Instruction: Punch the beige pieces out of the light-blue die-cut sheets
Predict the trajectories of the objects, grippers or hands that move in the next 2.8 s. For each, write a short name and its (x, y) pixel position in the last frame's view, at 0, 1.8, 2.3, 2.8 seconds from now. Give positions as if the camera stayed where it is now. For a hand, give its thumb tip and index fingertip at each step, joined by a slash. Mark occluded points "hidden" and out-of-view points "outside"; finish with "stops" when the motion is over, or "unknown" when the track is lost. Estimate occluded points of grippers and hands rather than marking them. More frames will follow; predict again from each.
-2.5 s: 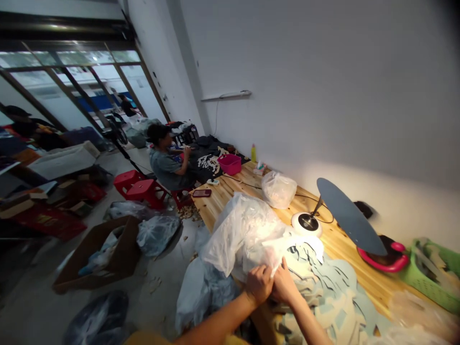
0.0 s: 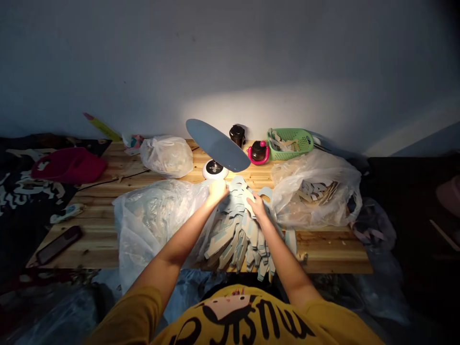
stack of light-blue die-cut sheets: (241, 233) (245, 228) (249, 221) (239, 219)
right hand: (245, 201)/(248, 194) (273, 231)/(278, 232) (259, 221)/(256, 222) unknown

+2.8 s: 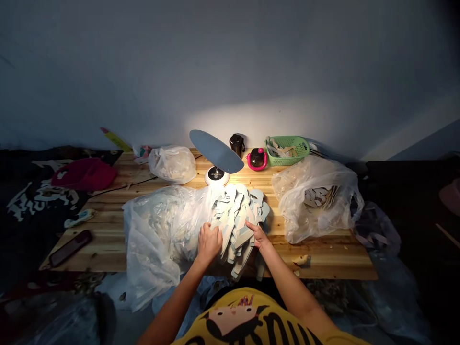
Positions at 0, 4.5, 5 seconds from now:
stack of light-blue die-cut sheets: (239, 220) (230, 228) (229, 232)
thin white plastic bag: (201, 213) (215, 202) (242, 206)
left hand: (219, 230)/(219, 226) (197, 237)/(202, 234) unknown

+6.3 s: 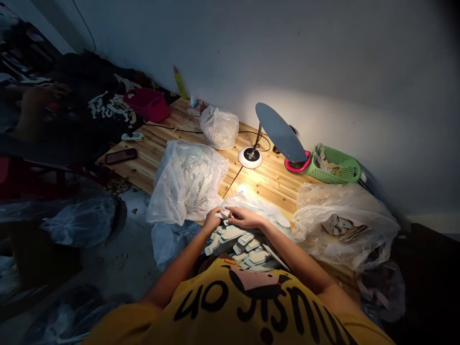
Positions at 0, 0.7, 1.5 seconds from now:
stack of light-blue die-cut sheets: (246, 241) (252, 246) (262, 241)
thin white plastic bag: (259, 208) (267, 213) (271, 214)
left hand: (225, 216)/(224, 217) (239, 218)/(235, 219) (236, 224)/(236, 225)
right hand: (227, 221)/(222, 211) (242, 213)/(245, 215) (308, 255)/(314, 267)

